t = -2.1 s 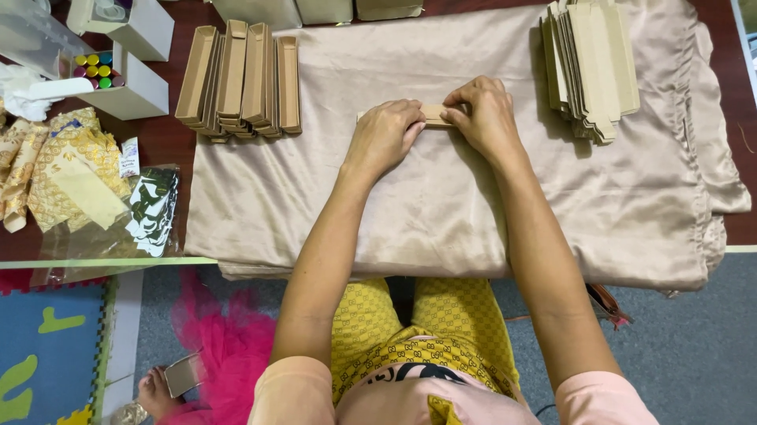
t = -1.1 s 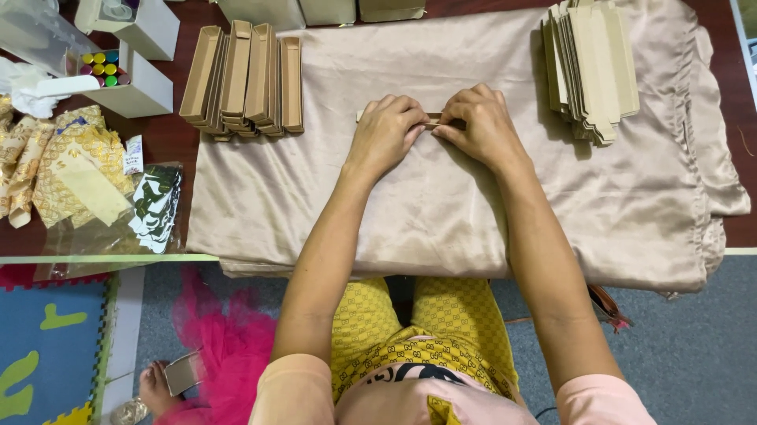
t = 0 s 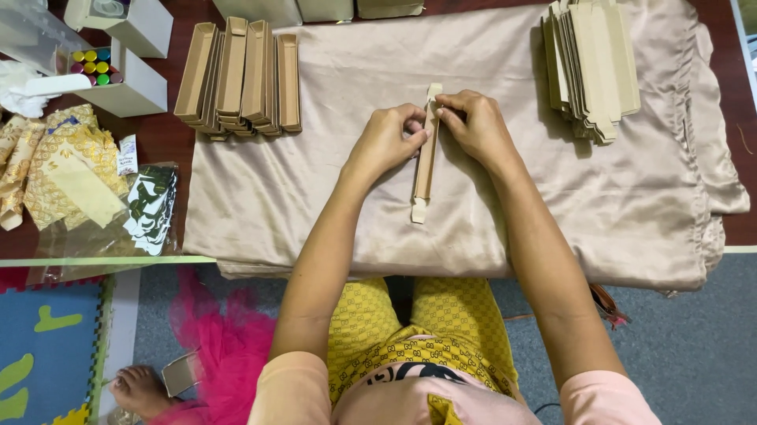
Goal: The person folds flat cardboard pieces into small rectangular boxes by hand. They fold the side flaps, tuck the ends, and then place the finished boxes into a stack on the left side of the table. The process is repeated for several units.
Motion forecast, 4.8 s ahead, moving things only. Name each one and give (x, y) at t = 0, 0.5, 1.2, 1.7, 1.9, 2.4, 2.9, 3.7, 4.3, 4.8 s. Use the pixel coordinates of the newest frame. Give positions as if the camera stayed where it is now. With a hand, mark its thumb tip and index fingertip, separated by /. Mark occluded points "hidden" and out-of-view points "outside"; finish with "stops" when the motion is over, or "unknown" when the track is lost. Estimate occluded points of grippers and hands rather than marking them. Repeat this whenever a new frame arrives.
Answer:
brown cardboard box piece: (426, 153) (431, 156) (430, 160) (431, 161) (431, 159) (433, 163) (434, 164) (433, 163) (424, 127) (412, 123)
left hand: (422, 134)/(424, 115) (427, 142)/(427, 107) (427, 145)/(416, 101) (427, 146)/(419, 106) (427, 145)/(418, 108) (426, 147)/(423, 113) (427, 148)/(421, 114) (427, 147)/(422, 108) (404, 134)/(421, 108) (414, 130)/(412, 116)
right hand: (439, 111)/(432, 98) (434, 116)/(428, 101) (433, 115)/(427, 107) (434, 116)/(429, 106) (435, 117)/(431, 103) (428, 112)/(425, 109) (427, 117)/(426, 112) (426, 112)/(423, 107) (419, 142)/(415, 114) (425, 121)/(428, 107)

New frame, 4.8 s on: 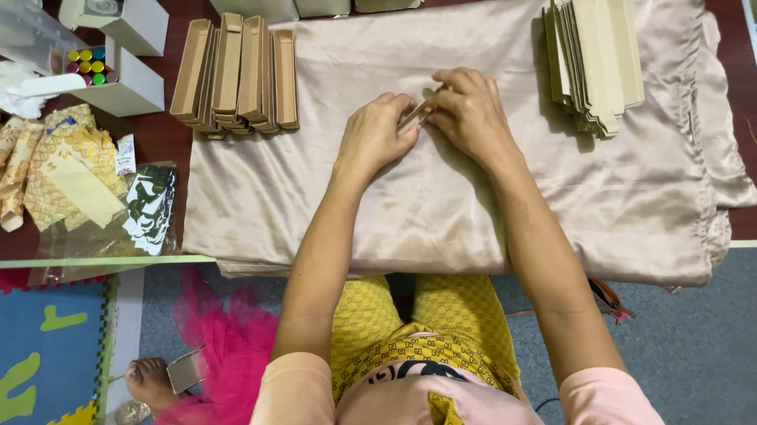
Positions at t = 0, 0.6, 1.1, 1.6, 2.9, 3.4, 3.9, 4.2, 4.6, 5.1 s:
brown cardboard box piece: (412, 119) (420, 142) (427, 153) (429, 154) (432, 161) (432, 163) (435, 150) (431, 147) (428, 128) (429, 111)
left hand: (414, 126)/(411, 112) (414, 119)/(420, 99) (419, 135)/(419, 105) (423, 138)/(412, 100) (420, 146)/(420, 114) (422, 147)/(423, 114) (412, 130)/(414, 96) (400, 123)/(406, 97) (388, 125)/(390, 112) (380, 125)/(388, 96)
right hand: (425, 117)/(428, 102) (432, 110)/(438, 91) (430, 123)/(429, 104) (433, 119)/(427, 106) (428, 116)/(427, 112) (431, 116)/(424, 111) (417, 127)/(423, 104) (416, 141)/(415, 110) (419, 139)/(422, 120) (490, 88)/(486, 90)

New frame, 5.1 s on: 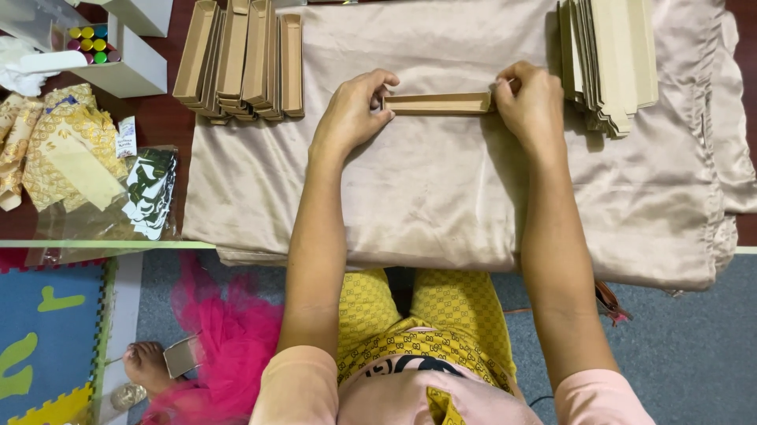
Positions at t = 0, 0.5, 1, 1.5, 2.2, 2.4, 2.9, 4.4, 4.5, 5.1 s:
left hand: (387, 115)/(397, 87) (388, 112)/(398, 97) (384, 109)/(395, 95) (386, 110)/(395, 96) (411, 114)/(411, 109) (420, 115)/(418, 111) (424, 119)/(424, 113) (429, 112)/(431, 106) stops
right hand: (502, 82)/(497, 84) (480, 104)/(480, 98) (476, 117)/(473, 102) (477, 113)/(473, 102) (459, 116)/(463, 110) (453, 117)/(458, 109) (446, 119)/(446, 110) stops

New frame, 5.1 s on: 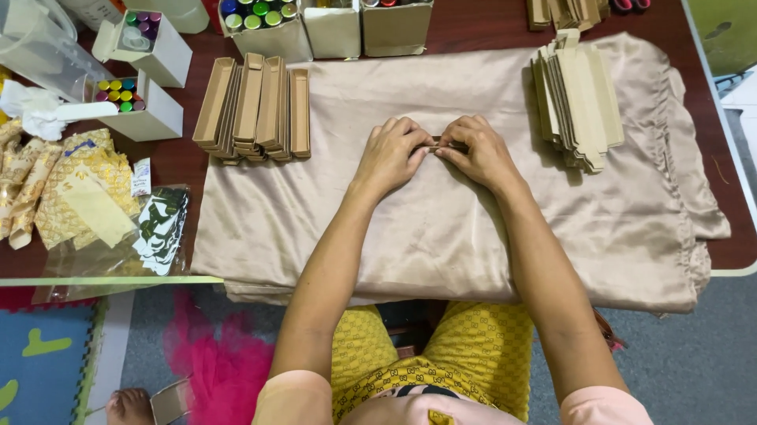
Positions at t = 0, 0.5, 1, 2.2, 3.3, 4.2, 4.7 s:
left hand: (426, 154)/(428, 148) (424, 152)/(426, 148) (421, 150)/(423, 146) (424, 149)/(421, 145) (419, 158)/(417, 152) (396, 156)/(401, 120) (399, 153)/(399, 145)
right hand: (440, 154)/(442, 146) (439, 153)/(444, 146) (442, 154)/(447, 147) (435, 171)/(430, 160) (447, 154)/(450, 149) (464, 151)/(466, 145) (461, 151)/(463, 146)

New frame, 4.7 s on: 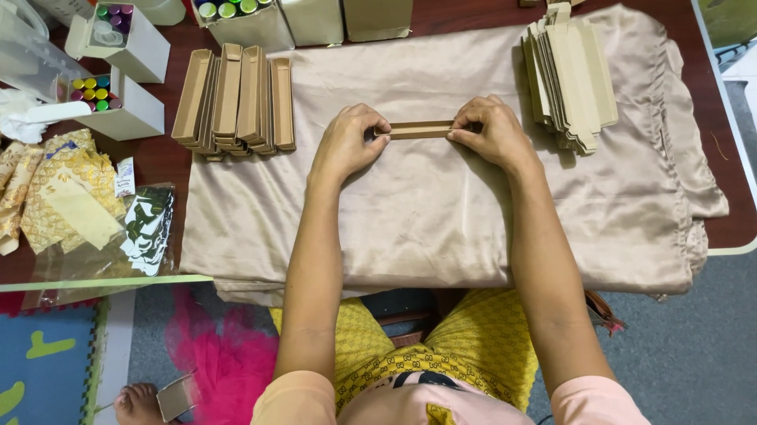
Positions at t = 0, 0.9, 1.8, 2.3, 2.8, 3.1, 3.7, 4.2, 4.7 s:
brown cardboard box piece: (421, 130) (414, 134) (407, 140) (392, 154) (295, 103) (271, 104) (313, 95) stops
brown cardboard box piece: (582, 78) (582, 78) (582, 78) (582, 78) (582, 78) (582, 78) (582, 78) (582, 78) (616, 54)
left hand: (386, 141)/(386, 132) (399, 144)/(400, 139) (409, 144)/(411, 141) (377, 155)/(374, 164) (300, 136)/(297, 130) (275, 129)/(275, 129) (325, 138)/(333, 116) (462, 133)/(474, 113) (504, 106)/(540, 70)
right hand: (450, 136)/(453, 131) (441, 141)/(443, 133) (431, 142)/(430, 135) (422, 144)/(421, 139) (410, 162)/(406, 124) (410, 162)/(408, 131) (436, 142)/(441, 118) (503, 83)/(527, 66) (547, 84)/(545, 91)

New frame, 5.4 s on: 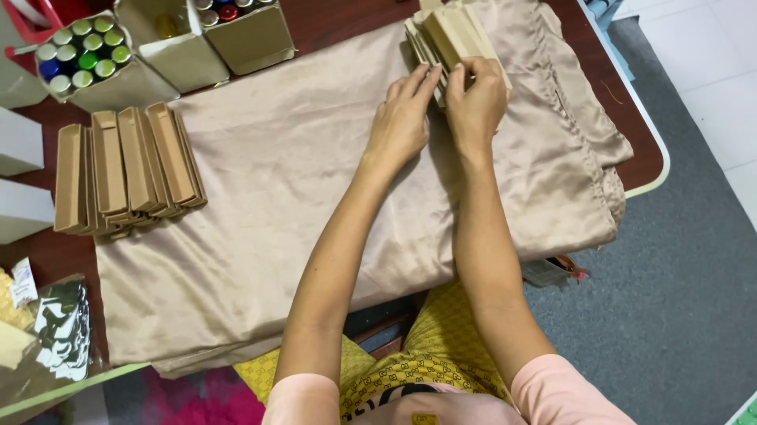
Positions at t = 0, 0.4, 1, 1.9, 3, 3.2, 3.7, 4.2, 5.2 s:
brown cardboard box piece: (465, 50) (337, 67) (307, 134) (311, 134) (310, 143) (314, 149) (320, 143) stops
left hand: (413, 117)/(437, 66) (330, 100)/(330, 73) (322, 156)/(319, 154) (329, 154)/(325, 151) (308, 154)/(296, 112) (310, 152)/(313, 124) (336, 157)/(334, 134) (350, 167)/(335, 131) (346, 169)/(325, 131)
right hand: (463, 67)/(459, 64) (380, 87)/(376, 87) (338, 146)/(334, 141) (344, 152)/(341, 142) (357, 135)/(345, 97) (357, 130)/(346, 117) (342, 133)/(346, 137) (340, 142)/(340, 133) (355, 146)/(344, 132)

